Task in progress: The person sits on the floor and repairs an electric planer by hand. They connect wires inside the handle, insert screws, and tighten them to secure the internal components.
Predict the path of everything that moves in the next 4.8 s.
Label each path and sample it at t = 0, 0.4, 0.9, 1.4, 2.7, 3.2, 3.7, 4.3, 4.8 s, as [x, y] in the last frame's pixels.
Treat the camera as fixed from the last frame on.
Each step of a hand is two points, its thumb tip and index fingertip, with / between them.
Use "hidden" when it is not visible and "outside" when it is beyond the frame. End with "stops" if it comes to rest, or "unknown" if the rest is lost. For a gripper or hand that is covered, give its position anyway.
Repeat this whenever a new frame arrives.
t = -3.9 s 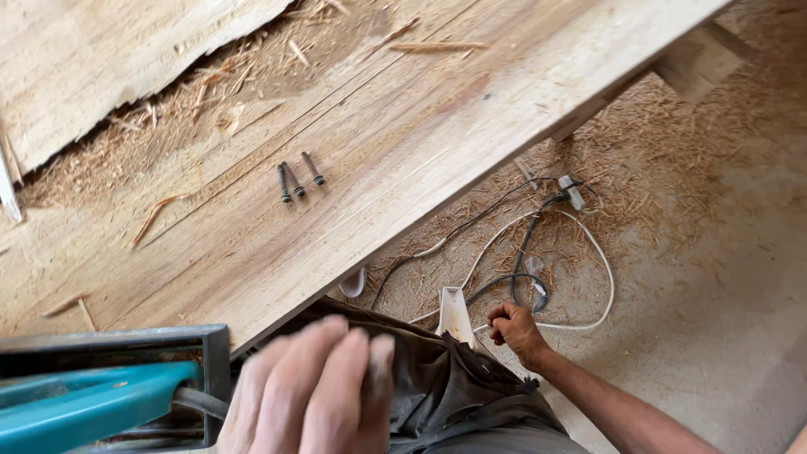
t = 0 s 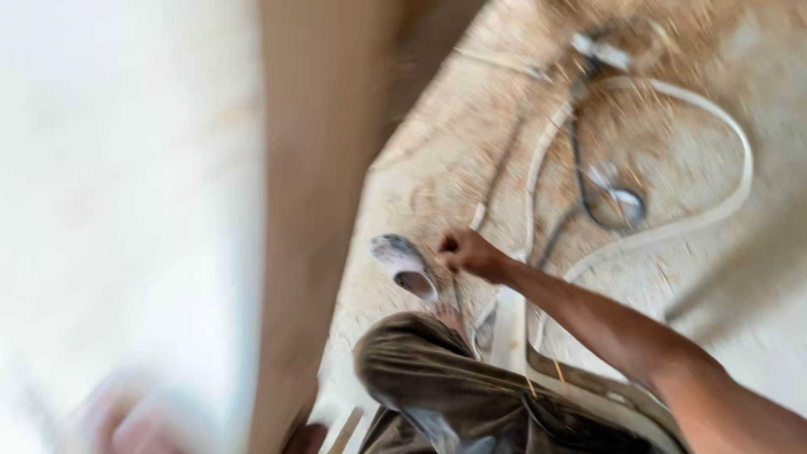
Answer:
right hand: [423, 257]/[424, 253] [424, 388]/[423, 378] outside outside outside outside outside outside outside

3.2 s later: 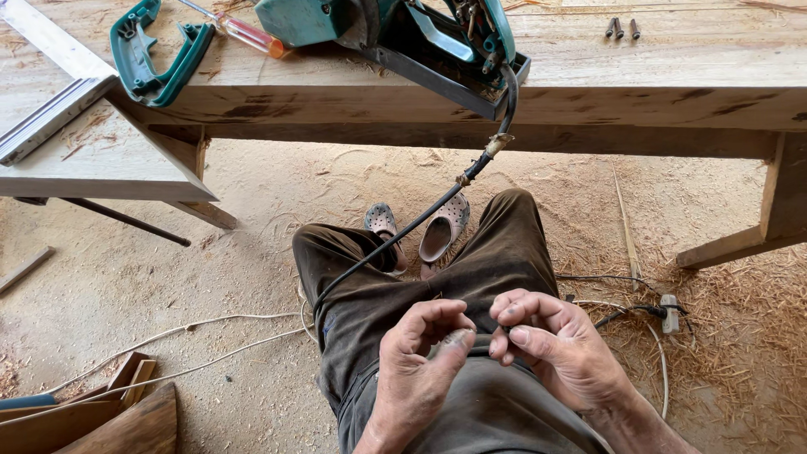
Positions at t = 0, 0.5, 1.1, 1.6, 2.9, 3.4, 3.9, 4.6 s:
small black switch part: [503, 332] [505, 336] [497, 339] [495, 341] [497, 342] [500, 350] [501, 357] [508, 356]
left hand: [467, 336]/[461, 309] [482, 346]/[463, 302] [480, 345]/[460, 300] [480, 348]/[460, 302] [483, 347]/[471, 319] [482, 348]/[474, 325] [483, 355]/[481, 340] [494, 359]/[490, 346]
right hand: [518, 334]/[511, 320] [517, 352]/[517, 311] [509, 354]/[512, 315] [505, 355]/[509, 319] [506, 359]/[505, 333] [506, 370]/[505, 341] [506, 379]/[507, 346] [518, 372]/[522, 340]

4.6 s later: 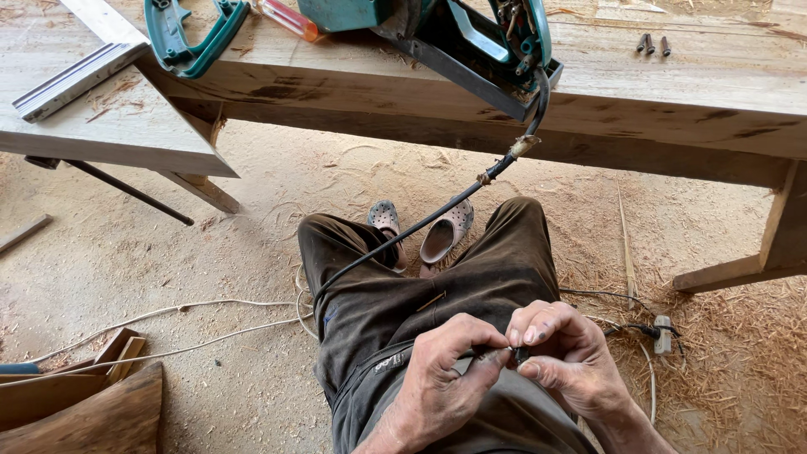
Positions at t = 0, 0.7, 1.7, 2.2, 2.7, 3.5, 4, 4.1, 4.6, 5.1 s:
small black switch part: [520, 354] [519, 361] [519, 371] [520, 371] [519, 376] [524, 375] stops
left hand: [506, 355]/[504, 342] [507, 358]/[501, 352] [509, 370]/[505, 359] [501, 380]/[512, 363] [506, 371]/[504, 369] [513, 373]/[512, 363] [516, 380]/[522, 368] [518, 375]/[517, 361] stops
right hand: [528, 372]/[534, 340] [525, 381]/[534, 353] [524, 394]/[536, 374] [522, 393]/[536, 374] [523, 400]/[537, 385] [532, 397]/[542, 381] [543, 392]/[555, 376] [543, 393]/[555, 377] [534, 394]/[550, 380] [530, 396]/[549, 382]

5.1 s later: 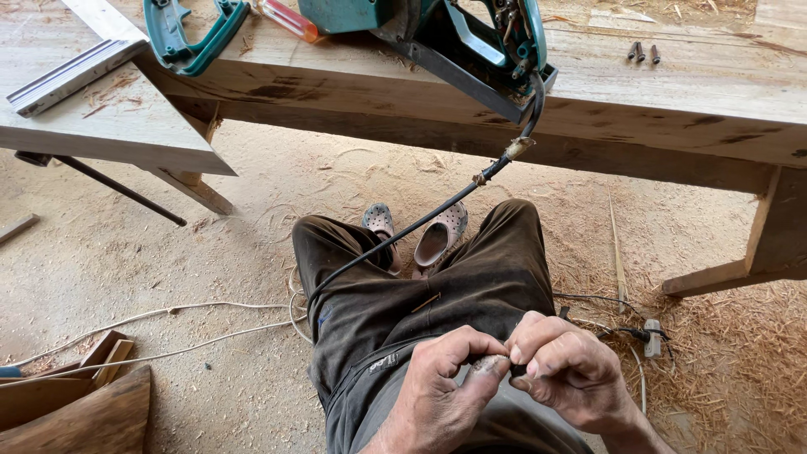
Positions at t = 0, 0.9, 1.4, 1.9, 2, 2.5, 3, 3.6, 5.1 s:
small black switch part: [518, 370] [525, 375] [525, 371] [521, 365] [519, 363] [518, 360] [512, 352] [506, 346] [495, 334]
left hand: [503, 367]/[504, 357] [511, 380]/[510, 368] [510, 384]/[513, 368] [504, 390]/[511, 371] [503, 388]/[510, 370] [501, 386]/[508, 364] [504, 373]/[503, 358] [494, 372]/[498, 354] [487, 358]/[492, 336]
right hand: [519, 390]/[538, 376] [529, 394]/[541, 377] [534, 390]/[542, 373] [529, 385]/[537, 368] [527, 383]/[535, 365] [529, 378]/[533, 359] [525, 370]/[525, 353] [518, 361]/[517, 346] [500, 345]/[507, 337]

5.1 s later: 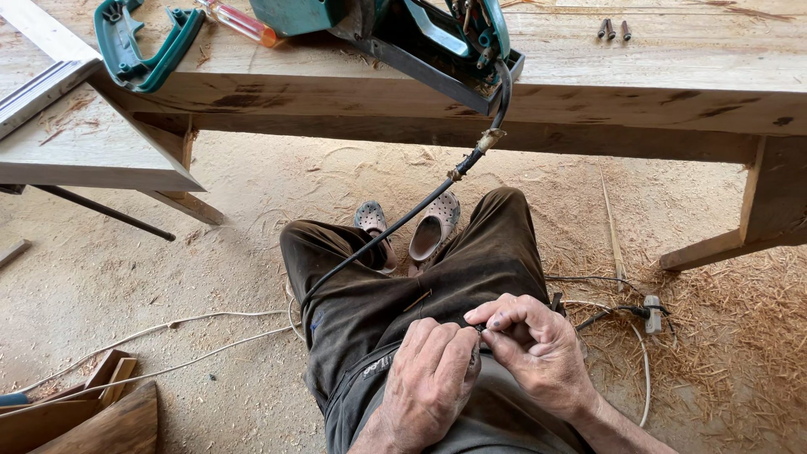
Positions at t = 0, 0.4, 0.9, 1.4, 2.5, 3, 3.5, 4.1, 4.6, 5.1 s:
small black switch part: [480, 328] [478, 330] [476, 329] [476, 329] [476, 331] [475, 332] [479, 338] [493, 355] [494, 358] [491, 363]
left hand: [474, 353]/[476, 331] [474, 348]/[472, 329] [473, 348]/[472, 332] [473, 350]/[470, 329] [473, 349]/[475, 330] [472, 350]/[474, 330] [473, 344]/[471, 335] [481, 357]/[465, 340] [487, 362]/[476, 339] [485, 362]/[478, 347]
right hand: [487, 338]/[493, 330] [487, 338]/[492, 332] [485, 337]/[489, 331] [485, 340]/[488, 332] [481, 338]/[487, 332] [482, 339]/[487, 333] [492, 342]/[501, 334] [508, 360]/[520, 347] [510, 365]/[515, 351] [506, 368]/[510, 356]

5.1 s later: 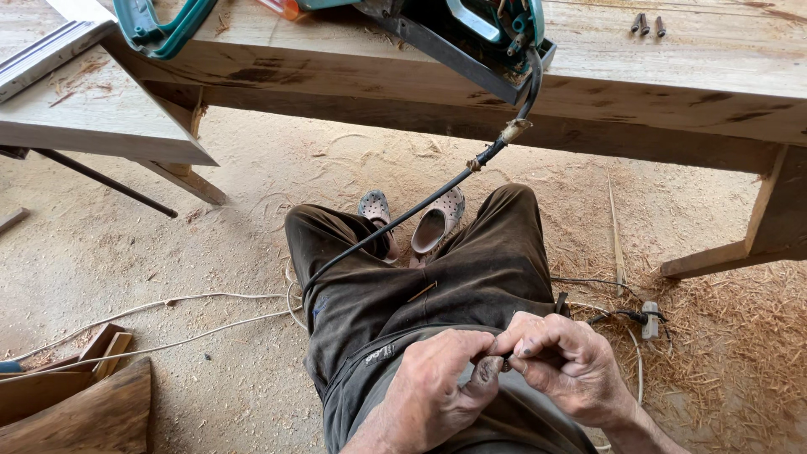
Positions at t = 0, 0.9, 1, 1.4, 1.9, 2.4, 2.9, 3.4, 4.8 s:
small black switch part: [504, 362] [500, 360] [505, 357] [517, 362] [507, 349] [506, 343] [503, 341] [500, 342] [494, 337]
left hand: [499, 361]/[493, 345] [487, 362]/[484, 345] [491, 373]/[488, 356] [515, 380]/[503, 370] [507, 361]/[498, 355] [501, 354]/[497, 349] [492, 345]/[491, 337] [490, 347]/[487, 341] [484, 344]/[484, 339]
right hand: [519, 368]/[524, 356] [520, 370]/[527, 355] [523, 366]/[535, 354] [531, 370]/[550, 361] [520, 357]/[531, 348] [518, 355]/[527, 343] [508, 358]/[522, 340] [506, 362]/[518, 338] [507, 350]/[510, 334]

